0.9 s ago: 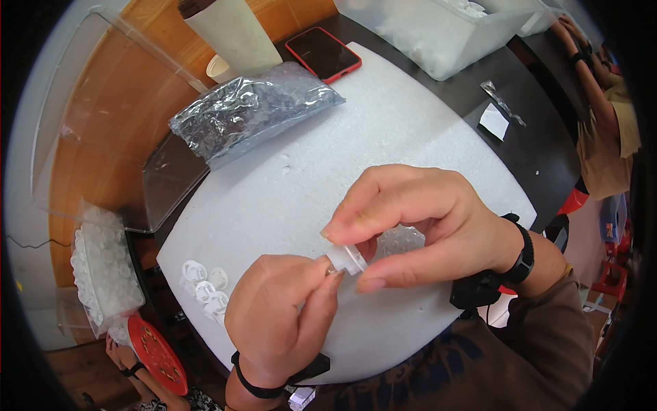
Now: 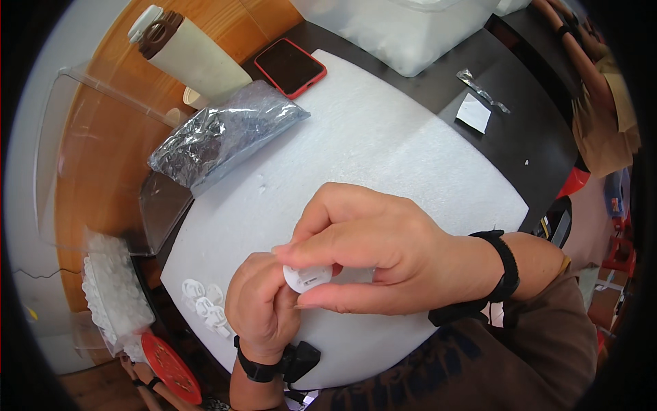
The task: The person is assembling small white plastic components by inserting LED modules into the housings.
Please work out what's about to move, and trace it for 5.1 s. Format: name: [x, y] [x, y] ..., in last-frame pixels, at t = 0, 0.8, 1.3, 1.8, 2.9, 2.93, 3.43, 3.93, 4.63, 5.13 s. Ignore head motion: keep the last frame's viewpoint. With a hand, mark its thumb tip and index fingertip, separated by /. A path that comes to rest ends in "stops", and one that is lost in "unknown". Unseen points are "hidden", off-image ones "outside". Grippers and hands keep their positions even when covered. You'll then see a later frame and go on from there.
white round plastic housing: [307, 275] [304, 259] [297, 263] [293, 253] [301, 266] [301, 266] [304, 265] outside [419, 140] outside
small clear LED: hidden [284, 266] [286, 269] [283, 266] [288, 279] [288, 279] [291, 279] [316, 245] [407, 111] hidden
left hand: [299, 270]/[294, 262] [288, 268]/[279, 254] [286, 275]/[276, 266] [293, 276]/[276, 264] [295, 274]/[276, 269] [297, 276]/[277, 269] [304, 274]/[284, 261] [286, 282]/[268, 264] [316, 291]/[313, 284] [332, 293]/[335, 284]
right hand: [315, 297]/[283, 262] [311, 282]/[296, 248] [312, 283]/[288, 247] [310, 273]/[285, 238] [316, 273]/[284, 246] [318, 276]/[284, 245] [324, 281]/[284, 241] outside [500, 66]/[356, 62] outside

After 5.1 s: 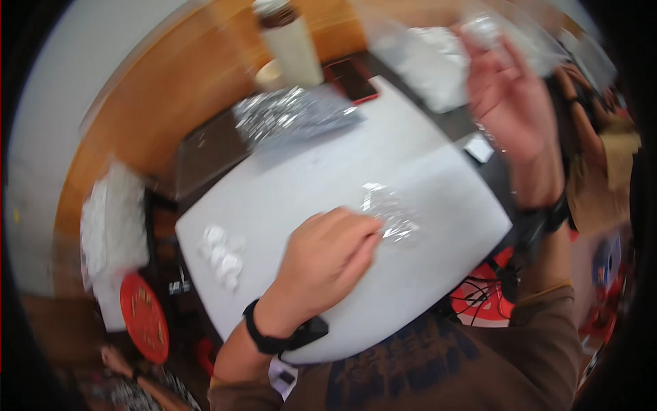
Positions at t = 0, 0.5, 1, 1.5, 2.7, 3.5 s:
white round plastic housing: hidden hidden hidden [353, 168] [413, 110] [417, 117]
left hand: [364, 237]/[371, 226] [239, 246]/[235, 232] [267, 239]/[259, 224] [352, 186]/[349, 148] [354, 217]/[349, 197] [356, 152]/[354, 142]
right hand: [499, 41]/[467, 34] [403, 118]/[359, 129] [394, 133]/[367, 131] [374, 152]/[344, 150] [425, 102]/[406, 104] [442, 95]/[399, 111]

